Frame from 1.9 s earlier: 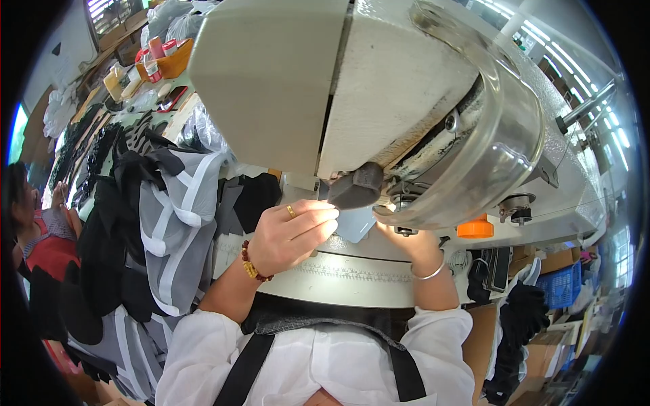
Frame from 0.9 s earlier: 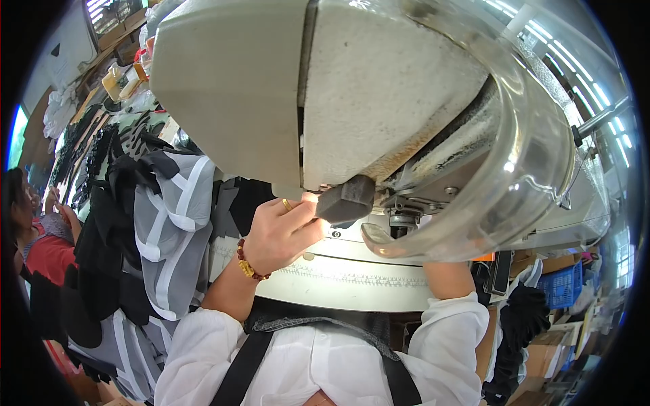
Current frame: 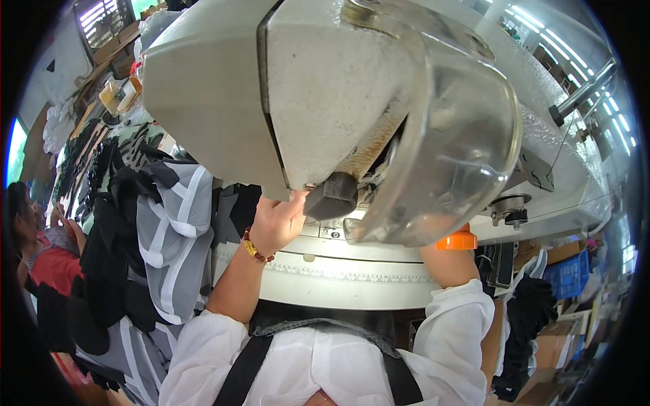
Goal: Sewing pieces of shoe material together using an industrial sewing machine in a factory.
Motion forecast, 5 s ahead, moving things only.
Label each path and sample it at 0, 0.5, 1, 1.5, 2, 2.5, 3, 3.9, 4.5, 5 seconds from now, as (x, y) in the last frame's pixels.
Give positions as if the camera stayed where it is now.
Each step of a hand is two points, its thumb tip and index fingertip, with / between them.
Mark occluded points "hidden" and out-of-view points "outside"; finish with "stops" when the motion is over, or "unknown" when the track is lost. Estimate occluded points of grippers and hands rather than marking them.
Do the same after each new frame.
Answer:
gray and black shoe upper: hidden (343, 213) (382, 232) (464, 360) (429, 384) hidden hidden hidden hidden hidden
gray and black shoe upper: (168, 241) (168, 241) (168, 241) (168, 241) (168, 241) (168, 241) (169, 243) (266, 270) (364, 289) (366, 280)
left hand: (300, 202)/(302, 196) (310, 189)/(310, 191) (300, 192)/(304, 189) (308, 263)/(308, 254) (271, 235)/(273, 228) (275, 262)/(271, 261) (220, 262)/(198, 238) (249, 261)/(257, 251) (351, 313)/(349, 286) (252, 233)/(244, 229)
right hand: (396, 186)/(401, 178) (362, 184)/(368, 175) (387, 198)/(389, 200) (493, 349)/(498, 345) (449, 385)/(459, 379) (353, 332)/(356, 323) (188, 221)/(191, 200) (300, 360)/(295, 347) (346, 253)/(344, 249) (351, 232)/(342, 226)

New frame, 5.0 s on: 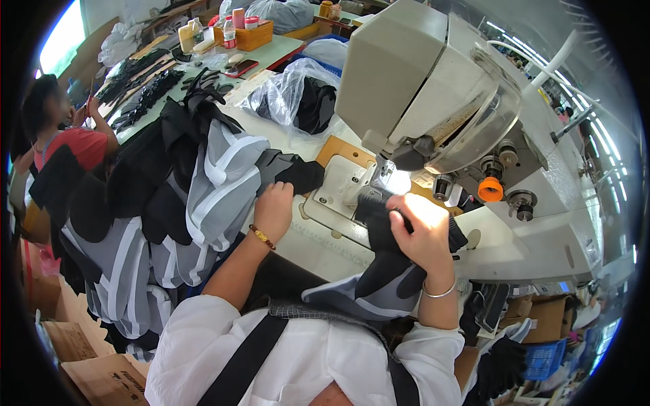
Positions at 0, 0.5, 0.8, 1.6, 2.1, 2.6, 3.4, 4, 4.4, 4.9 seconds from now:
gray and black shoe upper: (391, 259) (388, 267) (376, 270) (381, 265) (380, 282) (395, 268) (396, 267) (391, 271) (381, 284) (383, 275)
dark gray material strip: (305, 176) (315, 180) (328, 199) (365, 214) (338, 234) (359, 241) hidden hidden (311, 257) (334, 241)
left hand: (291, 198)/(287, 190) (302, 185)/(295, 187) (336, 220)/(328, 206) (352, 227)/(380, 223) (333, 222)/(339, 205) (333, 228)/(348, 217) (324, 225)/(336, 207) (319, 241)/(346, 227) (321, 237)/(341, 226) (341, 220)/(361, 203)
right hand: (395, 212)/(391, 203) (317, 220)/(330, 183) (344, 205)/(341, 203) (374, 206)/(379, 220) (366, 237)/(373, 228) (341, 266)/(348, 243) (321, 254)/(326, 241) (296, 285)/(301, 272) (356, 235)/(353, 218) (377, 224)/(377, 206)

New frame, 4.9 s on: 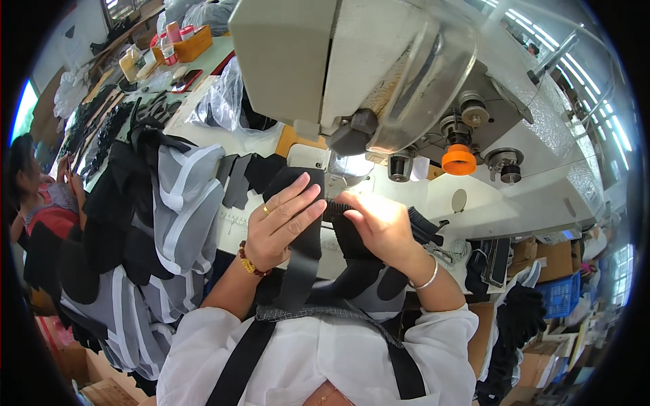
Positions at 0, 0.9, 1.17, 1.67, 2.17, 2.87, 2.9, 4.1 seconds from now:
gray and black shoe upper: (368, 264) (356, 235) (356, 239) (360, 243) stops
dark gray material strip: (304, 244) (329, 233) (325, 238) (335, 237) (335, 220) stops
left hand: (304, 221)/(320, 199) (328, 206)/(345, 186) (323, 205)/(333, 186) (323, 202)/(328, 186) (321, 200)/(336, 181) (328, 197)/(336, 182) (328, 197)/(336, 183) (319, 195)/(333, 181)
right hand: (348, 212)/(340, 195) (369, 191)/(368, 179) (367, 195)/(364, 183) (367, 198)/(363, 181) (363, 206)/(371, 196) (371, 200)/(363, 194) (371, 200)/(364, 195) (368, 213)/(373, 206)

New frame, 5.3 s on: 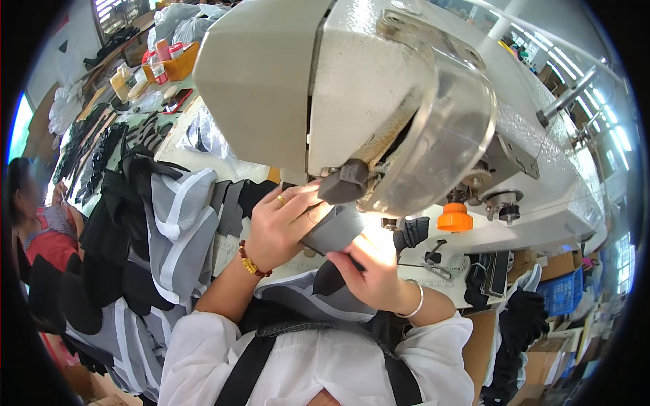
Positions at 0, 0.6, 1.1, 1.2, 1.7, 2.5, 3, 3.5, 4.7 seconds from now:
gray and black shoe upper: (330, 279) (344, 264) (347, 267) (348, 269) (345, 262) (332, 252) (334, 252) (326, 250) (327, 249)
dark gray material strip: (333, 229) (287, 251) (319, 261) (321, 263) (325, 258) (304, 241) (311, 244) (313, 239) (301, 237)
left hand: (315, 220)/(323, 207) (309, 225)/(312, 196) (315, 234)/(325, 221) (318, 233)/(326, 221) (316, 221)/(323, 209) (313, 215)/(318, 197) (315, 229)/(327, 217) (310, 209)/(321, 197) (306, 218)/(322, 207)
right hand: (323, 269)/(336, 249) (362, 227)/(366, 216) (356, 229)/(366, 222) (357, 233)/(368, 228) (360, 218)/(363, 213) (366, 220)/(368, 210) (369, 223)/(373, 221) (345, 233)/(358, 219) (335, 239)/(334, 231)

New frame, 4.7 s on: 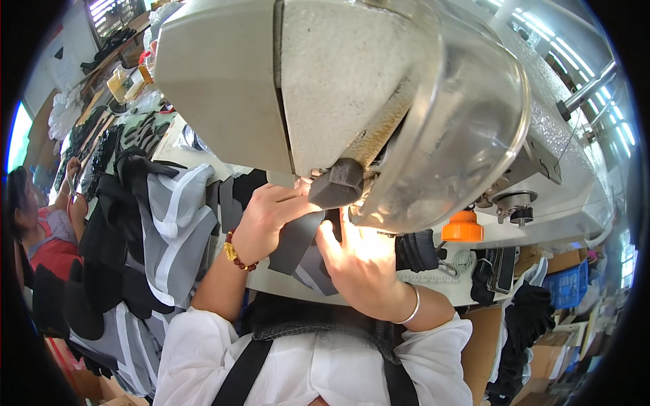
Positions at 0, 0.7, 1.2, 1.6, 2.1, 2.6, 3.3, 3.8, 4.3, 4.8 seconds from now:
gray and black shoe upper: (325, 249) (332, 227) (363, 220) (350, 220) (340, 221) (349, 221) (343, 234) (340, 241) (342, 233) (326, 241)
dark gray material strip: (297, 238) (283, 199) (294, 204) (302, 201) (295, 200) (299, 215) (305, 228) (314, 222) (310, 222) (293, 204)
left hand: (302, 218)/(318, 205) (305, 207)/(309, 208) (316, 204)/(330, 197) (321, 203)/(341, 195) (302, 206)/(303, 191) (310, 202)/(298, 198) (302, 199)/(314, 191) (303, 185)/(308, 171) (303, 194)/(303, 179) (322, 193)/(338, 190)
right hand: (333, 238)/(332, 230) (328, 245)/(339, 225) (339, 250)/(345, 225) (353, 223)/(362, 220) (349, 228)/(355, 230) (333, 243)/(331, 229) (342, 247)/(336, 231) (349, 248)/(348, 241) (342, 246)/(339, 230) (345, 249)/(346, 236)

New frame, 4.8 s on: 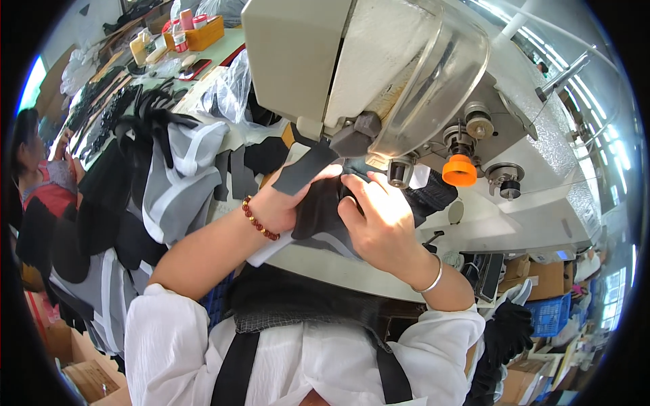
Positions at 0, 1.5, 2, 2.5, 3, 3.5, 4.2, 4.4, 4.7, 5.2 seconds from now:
gray and black shoe upper: (330, 208) (349, 198) (351, 199) (342, 203) (348, 200) (341, 201) (352, 211) (331, 216) (335, 217) (349, 223)
dark gray material strip: (305, 170) (306, 198) (303, 203) (312, 213) (298, 205) (315, 209) (334, 218) (287, 172) (291, 189) (324, 220)
left hand: (334, 163)/(348, 164) (314, 175)/(321, 166) (312, 181)/(321, 173) (311, 192)/(327, 183) (306, 190)/(327, 176) (314, 186)/(329, 177) (325, 193)/(338, 177) (311, 166)/(313, 159) (313, 175)/(317, 164) (322, 194)/(334, 187)
right hand: (347, 219)/(350, 206) (331, 217)/(333, 207) (331, 220)/(334, 212) (340, 212)/(345, 212) (329, 205)/(336, 203) (352, 209)/(350, 199) (364, 202)/(367, 202) (364, 207)/(366, 204) (372, 204)/(371, 200) (370, 210)/(370, 185)

